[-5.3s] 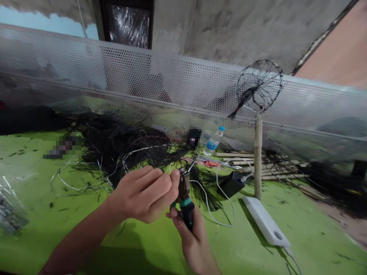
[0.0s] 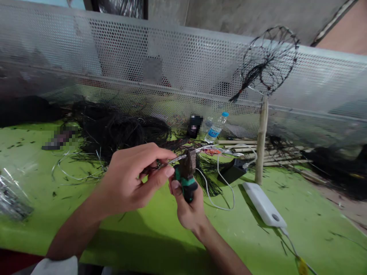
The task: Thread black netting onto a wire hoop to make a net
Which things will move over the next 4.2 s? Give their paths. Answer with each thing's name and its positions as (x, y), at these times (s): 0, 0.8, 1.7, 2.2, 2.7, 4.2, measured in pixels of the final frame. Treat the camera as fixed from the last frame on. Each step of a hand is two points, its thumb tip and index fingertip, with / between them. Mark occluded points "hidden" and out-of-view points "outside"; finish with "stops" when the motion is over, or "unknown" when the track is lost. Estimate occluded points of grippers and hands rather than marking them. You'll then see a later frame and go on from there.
pliers with green and black handles: (188, 178) (185, 171) (179, 188) (301, 162) (190, 150) (188, 162)
wire hoop with black netting: (178, 162) (176, 161) (159, 169) (153, 187) (177, 217) (192, 212)
left hand: (173, 166)/(175, 160) (166, 161)/(175, 157) (162, 154)/(162, 153) (142, 148)/(143, 157) (154, 158)/(156, 168) (166, 163)/(165, 174)
right hand: (172, 181)/(172, 186) (172, 178)/(168, 181) (174, 197)/(171, 200) (258, 168)/(253, 144) (185, 153)/(188, 127) (183, 160)/(192, 141)

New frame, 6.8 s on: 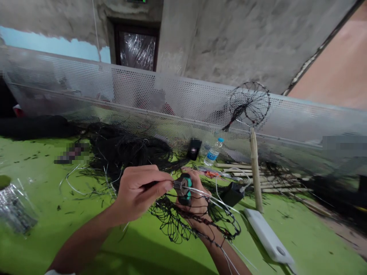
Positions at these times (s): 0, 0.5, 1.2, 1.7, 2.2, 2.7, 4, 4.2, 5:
pliers with green and black handles: (184, 188) (184, 187) (185, 185) (186, 182) (188, 178) (202, 179) (204, 180) (203, 184) (202, 185)
wire hoop with black netting: (194, 212) (195, 214) (195, 212) (192, 204) (189, 202) (193, 239) (187, 256) (188, 256) (190, 253)
left hand: (170, 183)/(175, 184) (173, 181)/(175, 188) (171, 182)/(176, 182) (169, 177)/(175, 171) (168, 175)/(169, 185) (177, 186)/(176, 199) (178, 192)/(176, 208) stops

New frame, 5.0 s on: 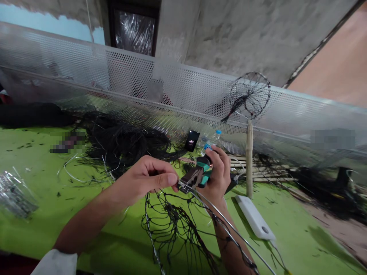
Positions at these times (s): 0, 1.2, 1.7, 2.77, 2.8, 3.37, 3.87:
pliers with green and black handles: (201, 171) (189, 176) (186, 175) (188, 177) (188, 177) (185, 177) hidden
wire hoop with black netting: (189, 229) (198, 216) (202, 215) (200, 211) (200, 211) (194, 199) (179, 186)
left hand: (180, 176)/(177, 192) (169, 167)/(172, 175) (166, 164)/(171, 170) (170, 176)/(175, 180) (169, 176)/(175, 179) (169, 164)/(171, 167) (162, 155)/(162, 163)
right hand: (200, 165)/(206, 148) (182, 177)/(188, 159) (182, 178)/(185, 162) (181, 178)/(185, 158) (181, 179)/(185, 159) (181, 183)/(177, 162) unknown

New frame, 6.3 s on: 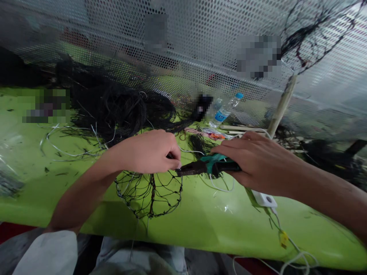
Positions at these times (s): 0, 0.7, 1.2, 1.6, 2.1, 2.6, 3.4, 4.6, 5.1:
pliers with green and black handles: (211, 164) (193, 164) (191, 167) (196, 167) (85, 120) (42, 153) (48, 164) stops
wire hoop with black netting: (150, 187) (152, 184) (151, 191) (150, 185) (155, 183) (154, 182) (198, 177) (177, 161) (177, 156)
left hand: (177, 164)/(166, 172) (177, 160)/(174, 157) (175, 164)/(171, 166) (175, 161)/(175, 163) (178, 160)/(181, 156) (181, 155)/(184, 150) (187, 148)/(194, 141) (174, 123)/(171, 128) (159, 115)/(156, 121)
right hand: (227, 167)/(215, 162) (200, 165)/(206, 175) (193, 172)/(198, 173) (194, 171)/(201, 173) (78, 142)/(96, 149) (57, 145)/(53, 146) (218, 158)/(214, 164) (206, 132)/(196, 130) (226, 124)/(209, 119)

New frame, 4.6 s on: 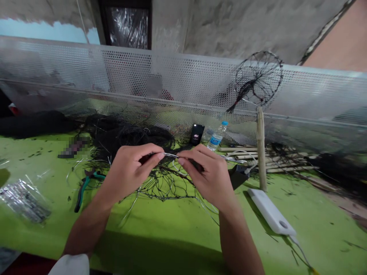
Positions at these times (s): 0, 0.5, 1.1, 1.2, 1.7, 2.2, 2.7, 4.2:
wire hoop with black netting: (166, 179) (166, 176) (170, 180) (170, 181) (171, 184) (161, 200) (163, 194) (177, 205)
left hand: (161, 154)/(162, 157) (152, 150)/(151, 153) (166, 162)/(165, 168) (168, 164)/(168, 170) (169, 167)/(167, 174) (167, 175)/(160, 183) (160, 171)/(153, 181) (171, 161)/(168, 170)
right hand: (183, 158)/(178, 157) (195, 152)/(186, 149) (185, 162)/(179, 159) (184, 163)/(178, 163) (185, 165)/(180, 168) (175, 181)/(183, 192) (178, 179)/(182, 189) (190, 165)/(198, 182)

